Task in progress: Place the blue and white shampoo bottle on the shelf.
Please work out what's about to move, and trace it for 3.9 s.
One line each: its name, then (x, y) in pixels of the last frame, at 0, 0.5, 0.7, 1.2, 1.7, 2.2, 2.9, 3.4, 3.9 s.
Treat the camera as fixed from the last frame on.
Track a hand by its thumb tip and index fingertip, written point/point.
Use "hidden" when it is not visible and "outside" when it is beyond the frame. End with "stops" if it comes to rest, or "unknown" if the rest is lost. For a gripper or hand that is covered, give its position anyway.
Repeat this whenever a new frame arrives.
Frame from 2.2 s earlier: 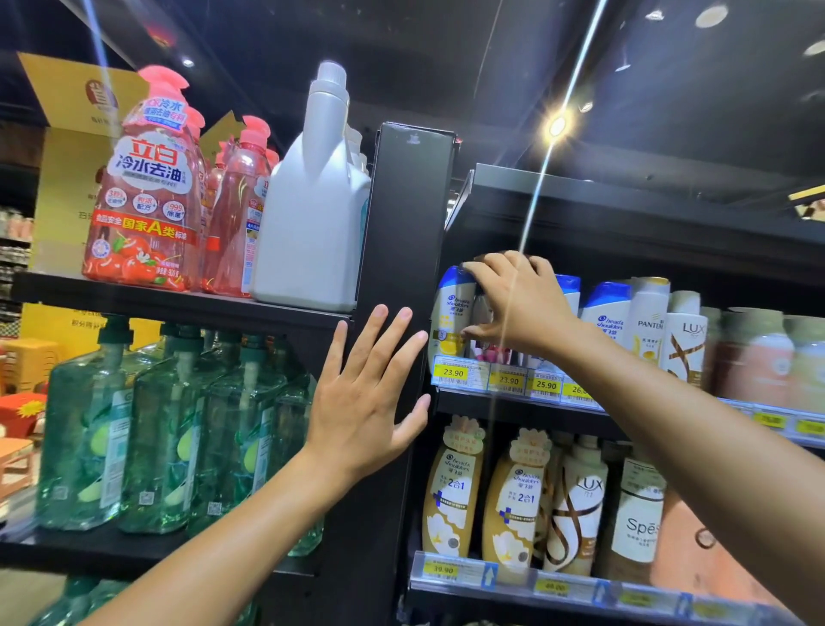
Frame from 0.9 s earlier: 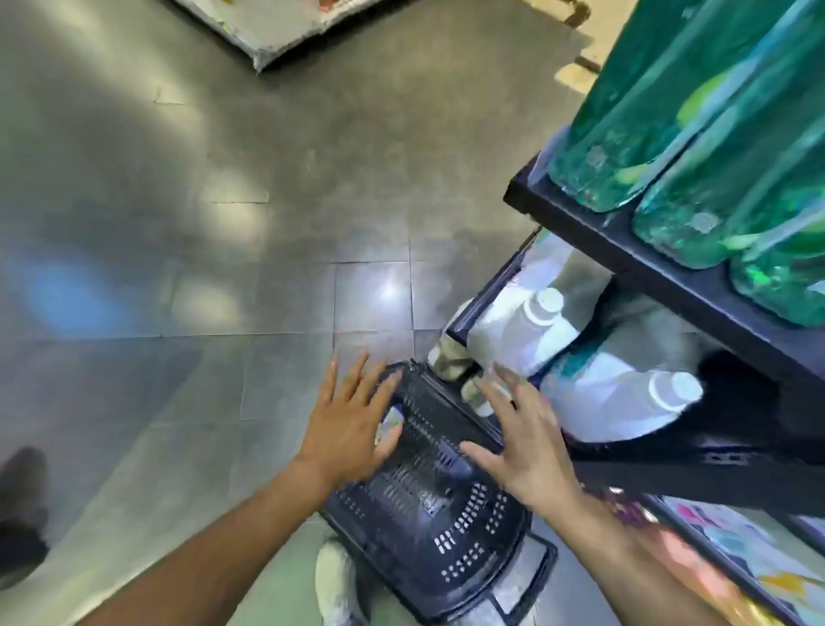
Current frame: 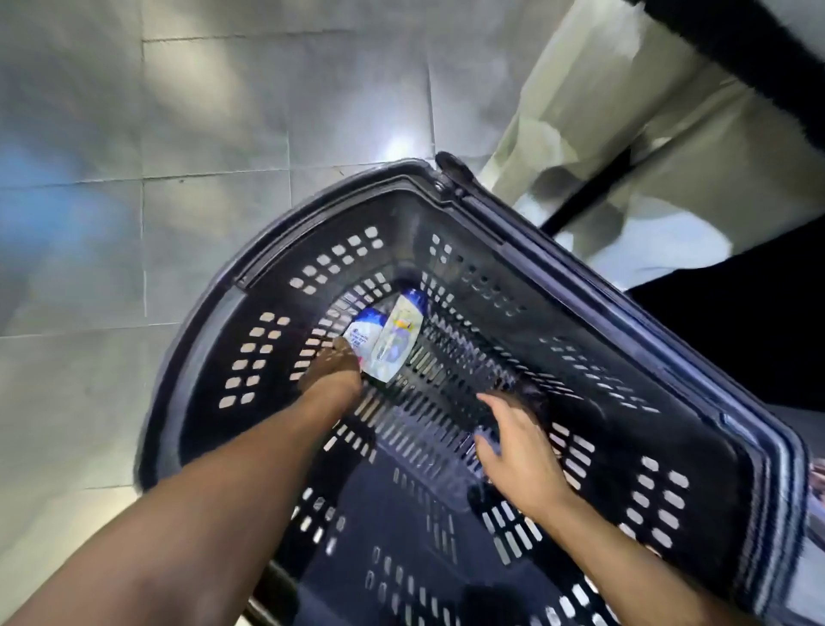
blue-capped white shampoo bottle with pink label: (360, 338) (372, 366) (369, 377) (128, 200) (178, 199) (110, 182) hidden hidden hidden
blue-capped white shampoo bottle with yellow label: (396, 336) (396, 336) (396, 336) (396, 336) (404, 332) (429, 378) hidden hidden hidden
left hand: (352, 376)/(340, 354) (381, 399)/(361, 393) (377, 398)/(362, 396) (197, 289)/(191, 266) (225, 281)/(202, 257) (198, 271)/(201, 256) unknown
right hand: (482, 435)/(480, 394) (492, 434)/(495, 409) (490, 444)/(496, 418) (420, 421)/(437, 393) (382, 357)/(422, 343) (417, 419)/(438, 375) unknown

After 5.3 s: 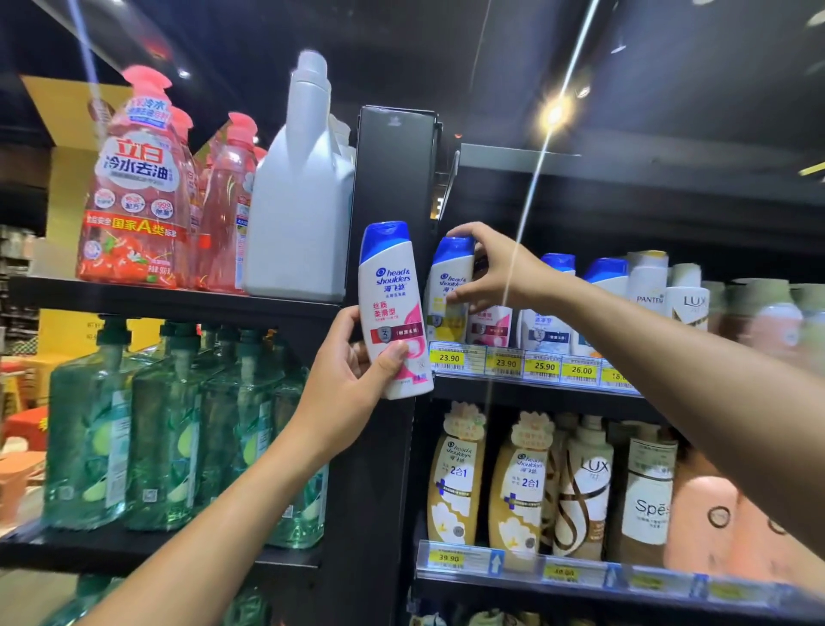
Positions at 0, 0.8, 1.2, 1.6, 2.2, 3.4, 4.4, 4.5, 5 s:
blue-capped white shampoo bottle with pink label: (393, 310) (396, 313) (396, 314) (462, 325) (513, 267) (502, 301) stops
left hand: (406, 346)/(391, 320) (407, 347)/(393, 322) (410, 352)/(395, 322) (457, 363)/(450, 323) (450, 327)/(440, 267) (440, 304)/(450, 254) (456, 287)/(457, 247) stops
right hand: (451, 302)/(450, 242) (449, 312)/(448, 240) (457, 296)/(457, 228) (468, 246)/(451, 219) (521, 250)/(503, 202) (496, 315)/(496, 249) (493, 320)/(504, 267) stops

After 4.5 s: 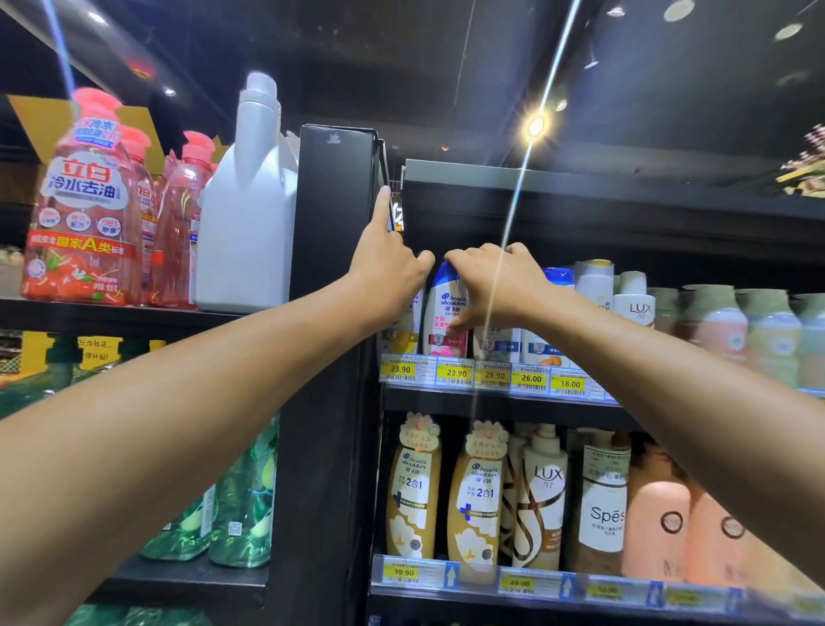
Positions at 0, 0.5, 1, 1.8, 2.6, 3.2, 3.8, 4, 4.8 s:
left hand: (405, 298)/(407, 259) (408, 295)/(410, 257) (408, 296)/(409, 257) (495, 325)/(498, 237) (503, 349)/(501, 251) (504, 351)/(502, 252) (504, 354)/(502, 252) (506, 355)/(501, 253) (507, 356)/(502, 259)
right hand: (444, 328)/(457, 277) (446, 328)/(456, 277) (444, 330)/(454, 272) (573, 344)/(578, 253) (549, 351)/(557, 259) (547, 348)/(556, 261) (547, 364)/(553, 260) (546, 362)/(550, 260) (545, 364)/(552, 266)

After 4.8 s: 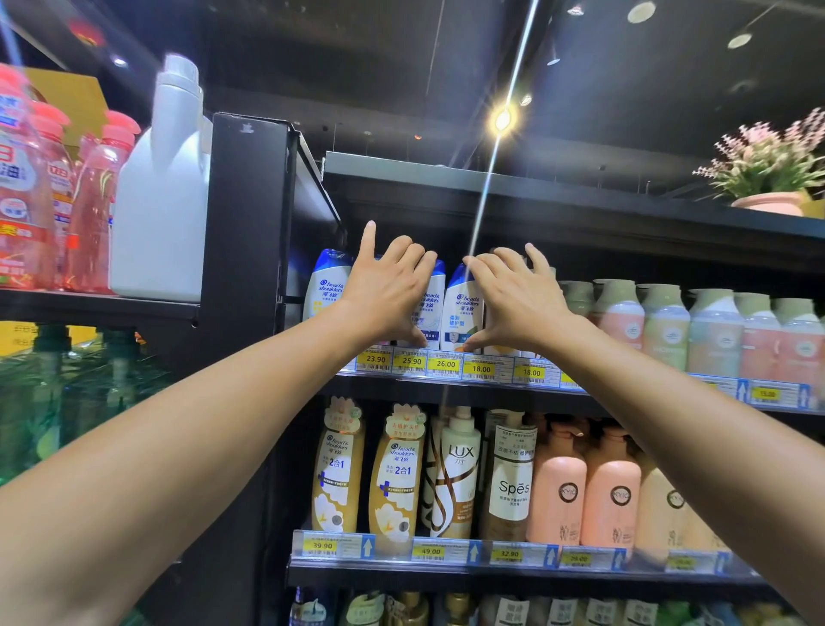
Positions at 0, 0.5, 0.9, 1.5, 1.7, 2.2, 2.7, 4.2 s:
left hand: (425, 343)/(423, 252) (429, 336)/(433, 244) (448, 328)/(451, 234) (507, 339)/(507, 242) (508, 340)/(506, 245) (506, 341)/(506, 250) (516, 329)/(506, 236) (358, 504)/(327, 472)
right hand: (458, 350)/(470, 259) (462, 350)/(472, 255) (492, 317)/(507, 228) (539, 349)/(545, 256) (538, 349)/(543, 257) (536, 348)/(543, 259) (539, 337)/(550, 256) (400, 488)/(424, 456)

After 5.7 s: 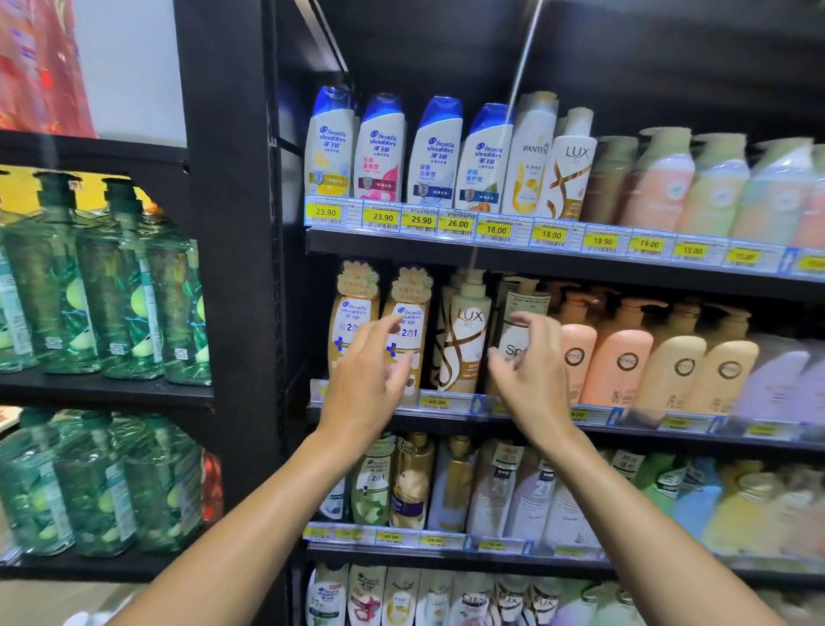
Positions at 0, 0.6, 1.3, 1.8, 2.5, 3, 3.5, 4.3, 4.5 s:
left hand: (414, 354)/(405, 314) (476, 374)/(439, 353) (467, 374)/(432, 357) (467, 375)/(434, 360) (482, 375)/(465, 348) (574, 403)/(559, 338) (579, 388)/(538, 332) stops
right hand: (500, 351)/(517, 315) (508, 327)/(537, 317) (494, 352)/(524, 330) (493, 368)/(522, 346) (553, 385)/(568, 346) (620, 401)/(643, 328) (626, 396)/(640, 328) stops

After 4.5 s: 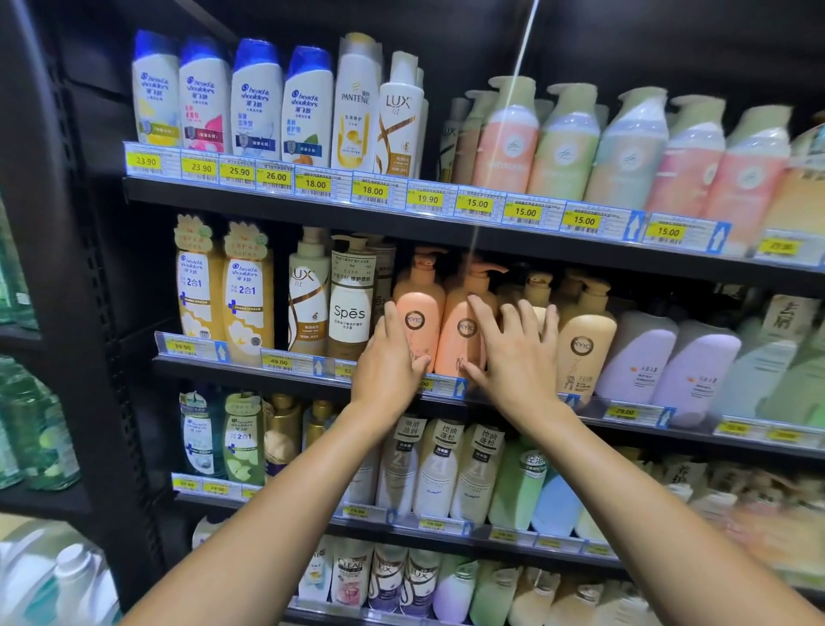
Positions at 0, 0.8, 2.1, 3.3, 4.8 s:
left hand: (426, 357)/(386, 301) (523, 375)/(531, 303) (520, 364)/(526, 301) (458, 369)/(409, 291) (445, 364)/(411, 290)
right hand: (466, 365)/(481, 296) (578, 387)/(607, 313) (574, 382)/(601, 315) (520, 375)/(561, 322) (525, 378)/(559, 331)

